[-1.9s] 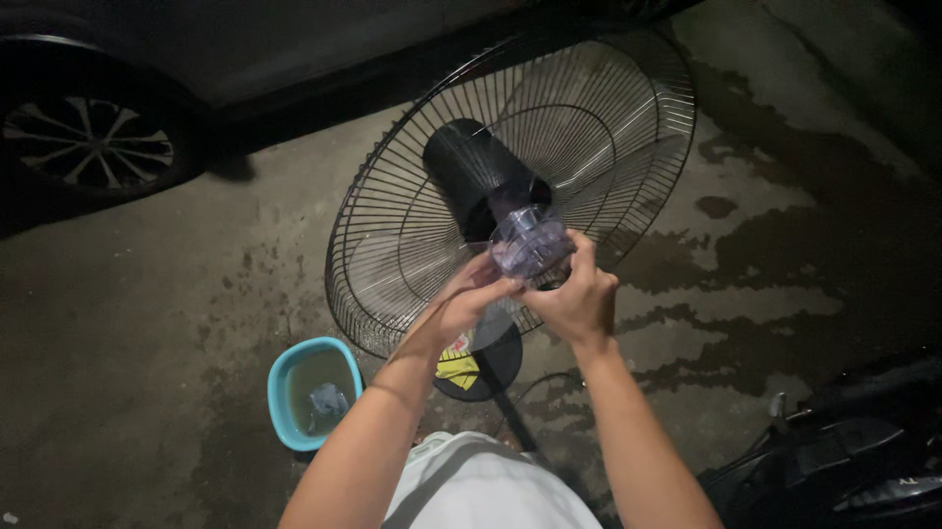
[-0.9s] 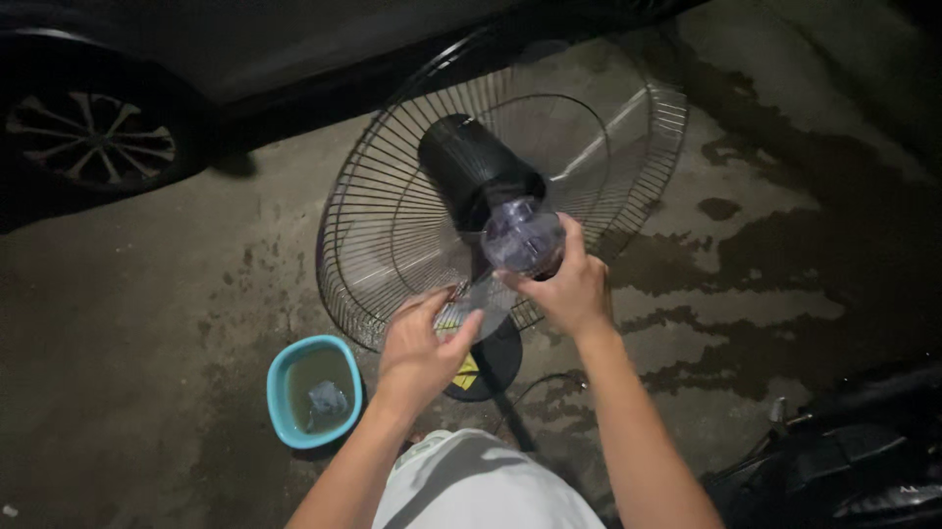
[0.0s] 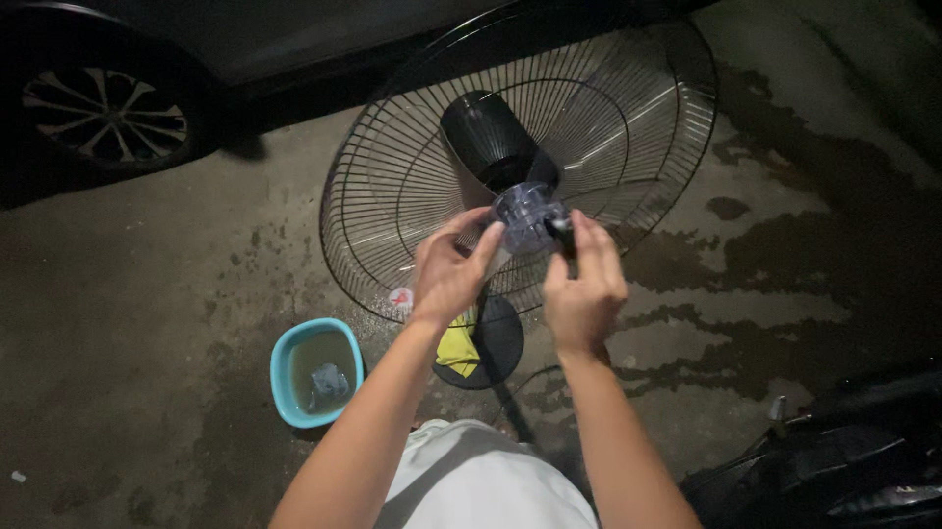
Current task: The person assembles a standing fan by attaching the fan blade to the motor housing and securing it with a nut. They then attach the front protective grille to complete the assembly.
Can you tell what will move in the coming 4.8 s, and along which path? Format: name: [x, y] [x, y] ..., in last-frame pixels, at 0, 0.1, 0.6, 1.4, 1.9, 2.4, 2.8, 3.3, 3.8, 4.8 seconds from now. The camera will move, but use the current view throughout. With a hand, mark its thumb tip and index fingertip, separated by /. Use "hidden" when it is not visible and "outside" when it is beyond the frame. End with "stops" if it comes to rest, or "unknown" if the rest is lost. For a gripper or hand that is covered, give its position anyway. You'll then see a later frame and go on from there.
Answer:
black blade nut: [561, 234] [546, 243] [534, 235] [536, 227] [522, 233] [521, 231] [527, 228] [526, 224] [525, 224] [541, 230]
left hand: [501, 230]/[484, 208] [509, 234]/[497, 211] [511, 230]/[503, 219] [502, 227]/[498, 214] [475, 213]/[488, 215] [475, 212]/[489, 214] [479, 211]/[494, 213] [480, 210]/[494, 211] [479, 213]/[492, 207] [343, 259]/[342, 259]
right hand: [563, 253]/[578, 213] [544, 247]/[560, 210] [546, 254]/[551, 226] [536, 249]/[555, 228] [512, 241]/[532, 260] [514, 237]/[536, 242] [522, 227]/[535, 253] [523, 228]/[542, 247] [514, 235]/[545, 234] [531, 232]/[551, 249]

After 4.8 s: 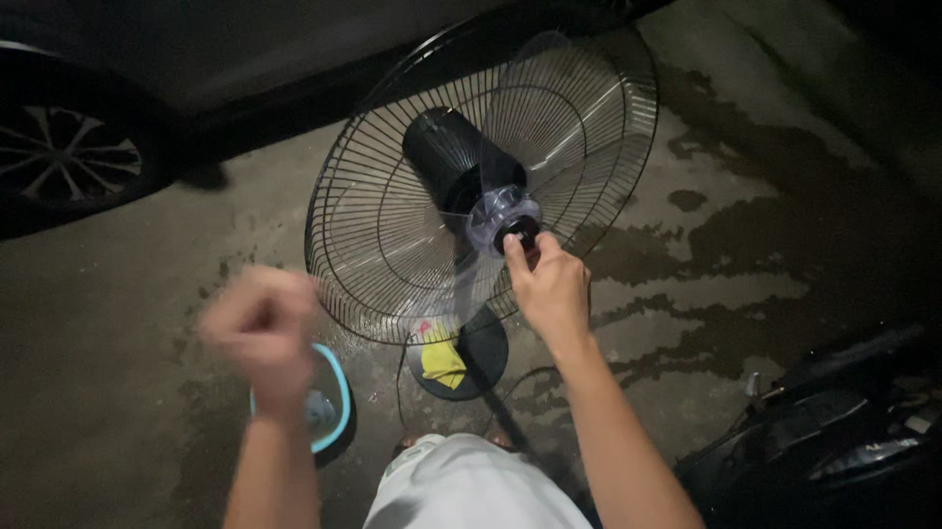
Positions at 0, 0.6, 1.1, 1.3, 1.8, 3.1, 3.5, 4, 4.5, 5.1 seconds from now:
clear plastic fan blade: [502, 217] [502, 217] [502, 217] [505, 221] [515, 220] [511, 222] [519, 226] [523, 222] [526, 227] [518, 222]
black blade nut: [518, 235] [525, 226] [528, 229] [521, 238] [530, 237] [532, 242] [543, 241] [557, 232] [557, 240] [541, 246]
black standing fan with rear grille: [464, 166] [459, 165] [461, 169] [461, 172] [472, 170] [472, 181] [476, 181] stops
left hand: [324, 277]/[323, 277] [327, 258]/[391, 176] [346, 253]/[396, 171] [323, 142]/[425, 166] [450, 219]/[478, 146] [444, 252]/[503, 183] [454, 258]/[507, 158] [464, 238]/[508, 155] [476, 218]/[511, 155] [452, 239]/[503, 171]
right hand: [508, 237]/[529, 252] [512, 233]/[542, 230] [514, 243]/[547, 219] [481, 245]/[548, 194] [487, 231]/[562, 193] [481, 247]/[549, 194] [503, 229]/[556, 211] [530, 209]/[557, 222] [524, 225]/[568, 220] [502, 250]/[560, 199]

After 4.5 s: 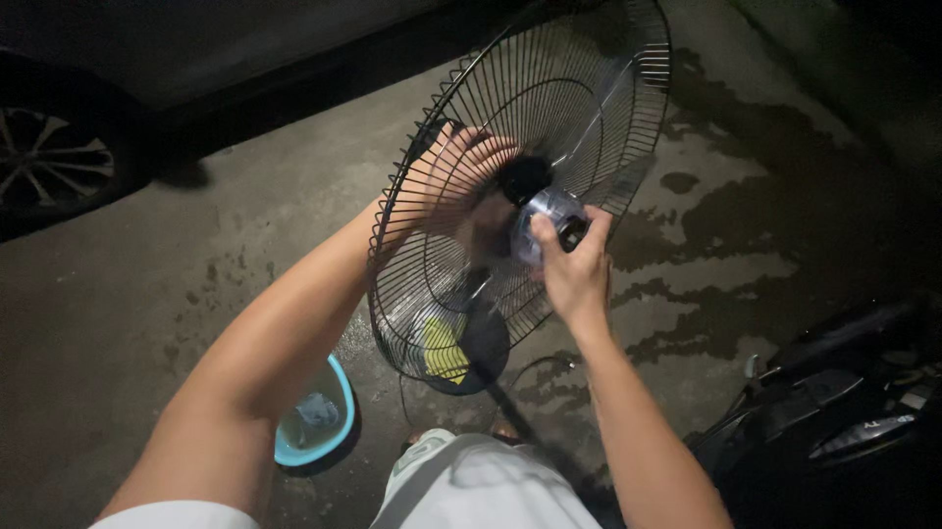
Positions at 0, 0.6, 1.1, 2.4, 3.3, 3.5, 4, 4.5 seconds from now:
clear plastic fan blade: [548, 223] [541, 219] [528, 211] [528, 211] [515, 207] stops
black blade nut: [571, 232] [555, 239] [551, 230] [532, 225] stops
black standing fan with rear grille: [490, 179] [484, 177] [474, 175] [467, 162] stops
left hand: [483, 214]/[516, 148] [460, 237]/[509, 165] [459, 237]/[505, 157] [478, 260]/[448, 209] [490, 197]/[459, 198] [489, 199]/[460, 200] [493, 209]/[472, 206] [485, 219]/[479, 201]
right hand: [538, 219]/[579, 210] [516, 247]/[571, 190] [547, 248]/[575, 226] [544, 252]/[537, 222] [518, 249]/[544, 208] [524, 249]/[539, 215] [525, 236]/[551, 224] [520, 229]/[544, 247]

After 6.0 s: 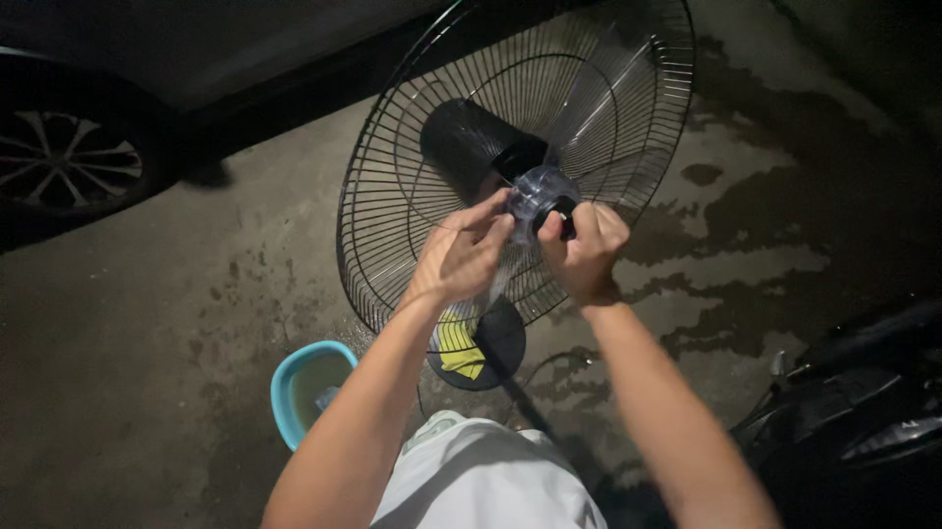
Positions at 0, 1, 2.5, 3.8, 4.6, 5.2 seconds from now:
black blade nut: [558, 219] [559, 219] [528, 210] stops
left hand: [509, 221]/[506, 192] [513, 224]/[509, 193] [517, 222]/[507, 208] [867, 392]/[885, 342] [841, 378]/[863, 336] [862, 381]/[888, 329]
right hand: [552, 211]/[576, 233] [556, 212]/[571, 236] [621, 255]/[633, 274] [916, 437]/[914, 442] [917, 467]/outside outside

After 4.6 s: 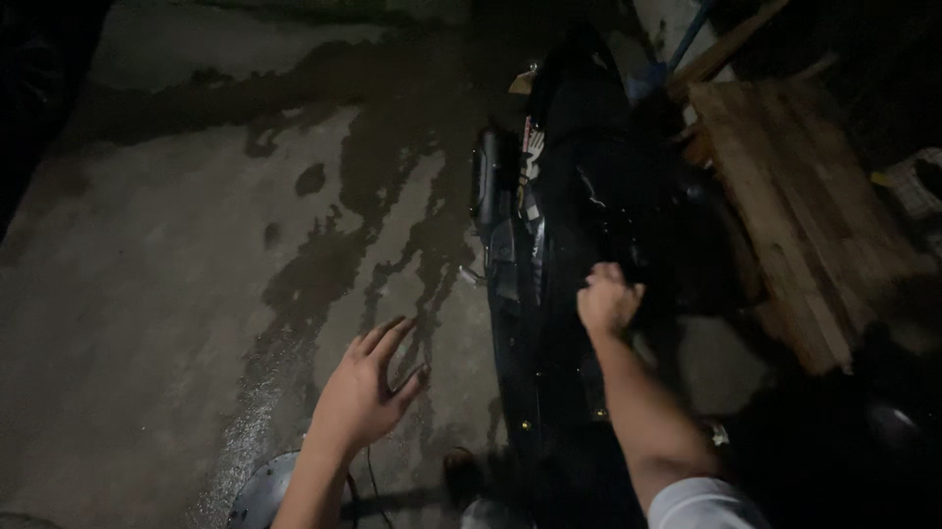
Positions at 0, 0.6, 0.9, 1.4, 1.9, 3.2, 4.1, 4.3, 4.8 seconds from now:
black front fan grille: [662, 228] [652, 215] [504, 323] [260, 484] outside outside outside outside outside
left hand: [423, 375]/[409, 320] [384, 425]/[360, 359] [334, 486]/[284, 409] outside outside outside outside outside outside
right hand: [589, 289]/[593, 271] [683, 218]/[699, 193] [562, 262]/[554, 228] [428, 294]/[408, 298] [356, 256]/[347, 282] [143, 379]/[155, 365] [102, 303]/[124, 314] [134, 306]/[144, 308] [167, 321]/[172, 305]

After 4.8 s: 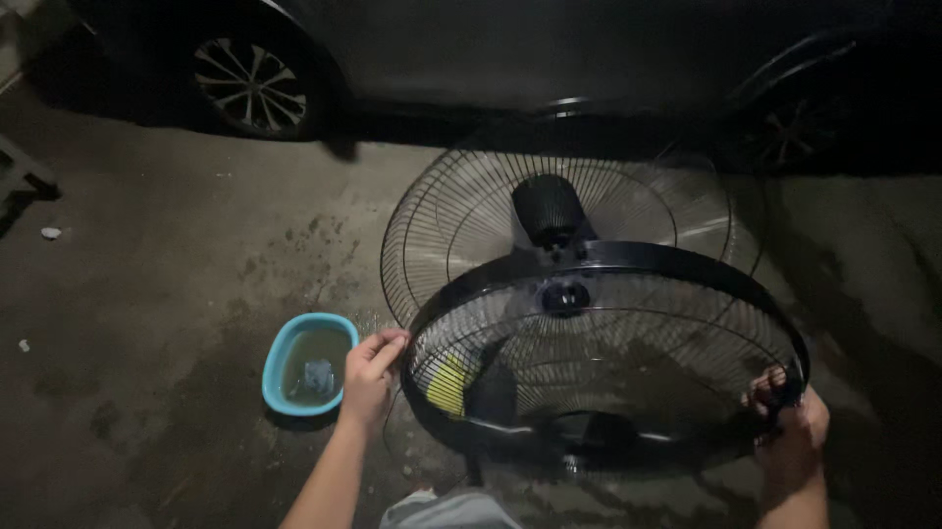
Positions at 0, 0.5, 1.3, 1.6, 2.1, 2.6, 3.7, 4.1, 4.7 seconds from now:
black front fan grille: [603, 360] [542, 399] [557, 298] [549, 317] [520, 331] [556, 228] [577, 206] [563, 232] [555, 263]
left hand: [396, 338]/[407, 331] [432, 363]/[416, 358] [331, 330]/[361, 350] [306, 281]/[342, 303] [323, 338]/[344, 361] [344, 303]/[363, 347] [347, 237]/[377, 214] [359, 253]/[381, 234] [365, 277]/[384, 260]
right hand: [799, 401]/[784, 382] [714, 445]/[707, 408] [737, 421]/[690, 435] [799, 416]/[746, 421] [804, 364]/[747, 348] [764, 390]/[704, 378] [782, 314]/[740, 303] [749, 319]/[719, 305] [723, 341]/[702, 317]

